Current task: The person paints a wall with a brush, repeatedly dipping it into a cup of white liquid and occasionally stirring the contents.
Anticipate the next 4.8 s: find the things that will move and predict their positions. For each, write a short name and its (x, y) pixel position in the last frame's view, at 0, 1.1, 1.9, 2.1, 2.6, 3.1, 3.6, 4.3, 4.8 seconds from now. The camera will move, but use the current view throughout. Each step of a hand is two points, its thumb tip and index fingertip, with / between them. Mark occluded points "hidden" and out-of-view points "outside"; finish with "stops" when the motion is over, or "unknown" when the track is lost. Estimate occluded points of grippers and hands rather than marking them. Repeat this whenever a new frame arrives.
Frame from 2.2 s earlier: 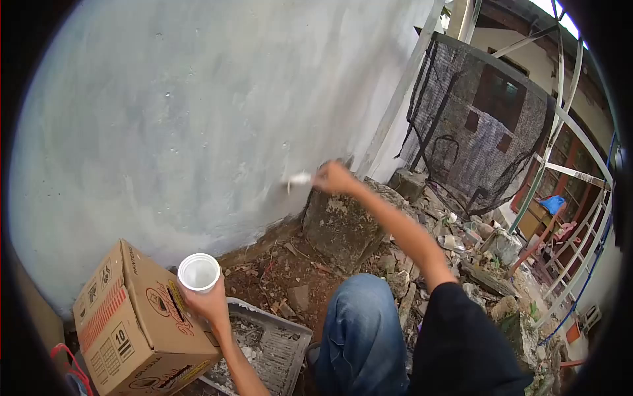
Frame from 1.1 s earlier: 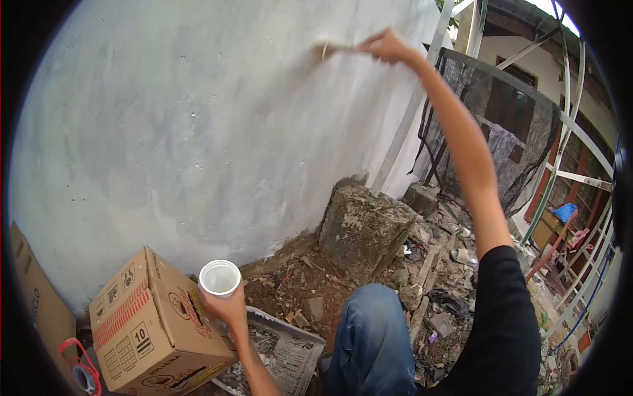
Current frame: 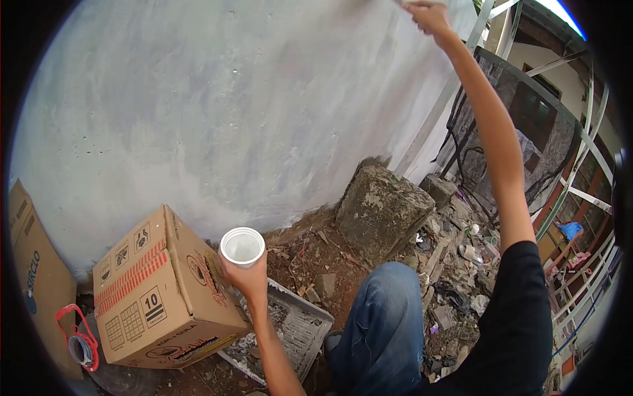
paintbrush with orange-tipped handle: (408, 3) hidden (319, 163) (328, 116) (334, 85) (339, 55) (315, 179) (357, 41) (326, 103)
left hand: (261, 245)/(233, 239) (252, 242)/(223, 239) (252, 246)/(221, 239) (254, 247)/(223, 240) (266, 243)/(239, 238) (253, 245)/(224, 241) (253, 246)/(223, 241) (263, 243)/(234, 236) (255, 243)/(224, 238)
right hand: (398, 6)/(401, 9) (403, 9)/(407, 13) (325, 172)/(326, 167) (341, 120)/(343, 120) outside/(399, 1) (337, 65)/(341, 64) (319, 189)/(322, 185) (365, 44)/(369, 44) (325, 115)/(328, 114)

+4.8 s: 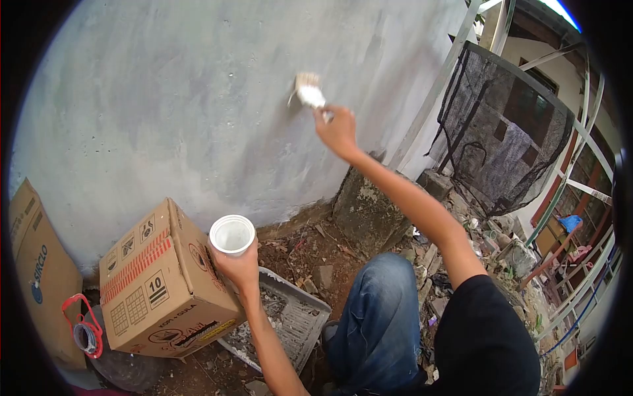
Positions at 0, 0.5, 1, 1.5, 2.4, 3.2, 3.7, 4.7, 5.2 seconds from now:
paintbrush with orange-tipped handle: (315, 101) (310, 99) (334, 61) (317, 132) (316, 117) (295, 211) (319, 204) (312, 234) (324, 197)
left hand: (251, 231)/(223, 228) (248, 231)/(221, 227) (248, 232)/(219, 227) (248, 233)/(219, 228) (249, 233)/(219, 228) (248, 230)/(219, 227) (264, 230)/(238, 225) (257, 229)/(231, 226) (248, 233)/(221, 229)
right hand: (315, 113)/(319, 111) (321, 104)/(325, 106) (335, 70)/(342, 66) (328, 142)/(330, 138) (320, 127)/(322, 128) (309, 216)/(308, 207) (329, 210)/(332, 203) (322, 236)/(324, 233) (336, 201)/(333, 195)

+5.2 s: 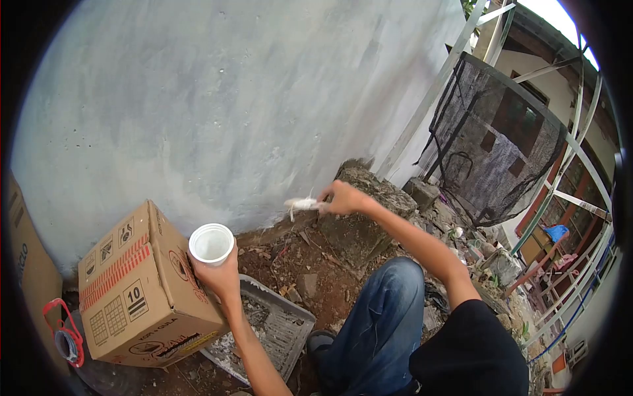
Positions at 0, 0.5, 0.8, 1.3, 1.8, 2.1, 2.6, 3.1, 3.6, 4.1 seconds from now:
paintbrush with orange-tipped handle: (312, 205) (362, 63) (389, 18) (339, 101) (363, 48) (357, 82) (380, 17) (376, 41) (358, 74) (367, 38)
right hand: (324, 209)/(321, 203) (376, 61)/(376, 62) (391, 22)/(392, 23) (346, 116)/(348, 113) (368, 61)/(370, 58) (369, 92)/(369, 87) (386, 23)/(387, 25) (389, 46)/(390, 46) (370, 85)/(371, 82) (372, 50)/(375, 47)

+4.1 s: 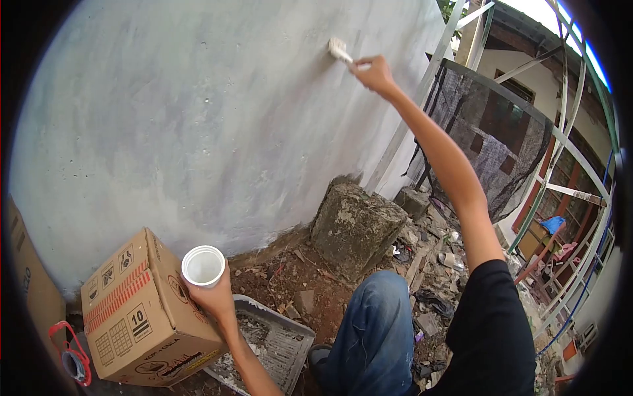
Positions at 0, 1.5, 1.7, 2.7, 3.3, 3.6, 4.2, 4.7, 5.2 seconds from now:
white plastic cup: (204, 268) (205, 269) (203, 268) (204, 269) (229, 270) (237, 273) (253, 271) (221, 267) (222, 261)
paintbrush with orange-tipped handle: (345, 57) (366, 53) (355, 35) (349, 42) (254, 214) (261, 269) (260, 275) (250, 254) (284, 238)
left hand: (222, 261)/(194, 258) (224, 262)/(194, 259) (223, 262)/(193, 258) (223, 263)/(195, 259) (244, 273)/(221, 259) (250, 273)/(229, 259) (266, 272)/(245, 255) (239, 265)/(211, 256) (238, 260)/(209, 251)
right hand: (351, 69)/(354, 65) (372, 55)/(375, 59) (361, 44)/(363, 44) (355, 49)/(357, 52) (275, 227)/(274, 221) (283, 267)/(279, 259) (269, 275)/(265, 266) (272, 258)/(262, 246) (303, 237)/(284, 242)

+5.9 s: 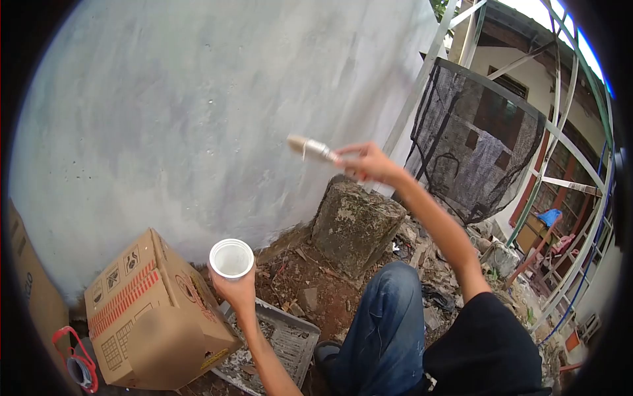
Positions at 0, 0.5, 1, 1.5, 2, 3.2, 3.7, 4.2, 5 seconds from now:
paintbrush with orange-tipped handle: (323, 152) (357, 53) (366, 31) (328, 99) (363, 28) (337, 104) (344, 41) (353, 50) (327, 54)
right hand: (339, 166)/(334, 156) (366, 54)/(364, 54) (373, 35)/(373, 35) (334, 108)/(336, 106) (367, 35)/(369, 37) (353, 108)/(352, 105) (351, 47)/(354, 49) (364, 56)/(366, 56) (341, 53)/(344, 53)

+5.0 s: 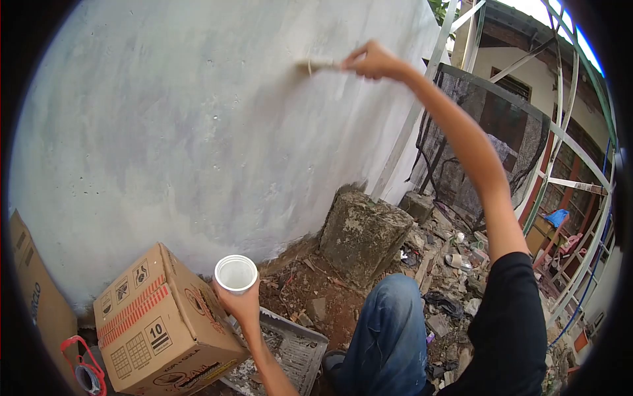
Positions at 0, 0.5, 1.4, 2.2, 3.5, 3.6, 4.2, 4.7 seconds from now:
white plastic cup: (236, 275) (240, 274) (250, 281) (252, 280) (255, 280) (255, 279) (252, 272) (260, 275)
paintbrush with orange-tipped handle: (328, 67) (313, 109) (277, 267) (267, 281) (256, 273) (259, 267) (275, 243) (284, 249)
left hand: (254, 274)/(222, 266) (257, 274)/(226, 266) (265, 281)/(243, 267) (271, 281)/(237, 265) (276, 278)/(241, 264) (276, 278)/(242, 262) (271, 274)/(245, 260) (278, 276)/(253, 264)
right hand: (342, 66)/(345, 65) (321, 117)/(325, 114) (297, 272)/(290, 257) (280, 281)/(276, 267) (263, 278)/(257, 268) (263, 272)/(260, 260) (279, 230)/(279, 229) (281, 254)/(278, 246)

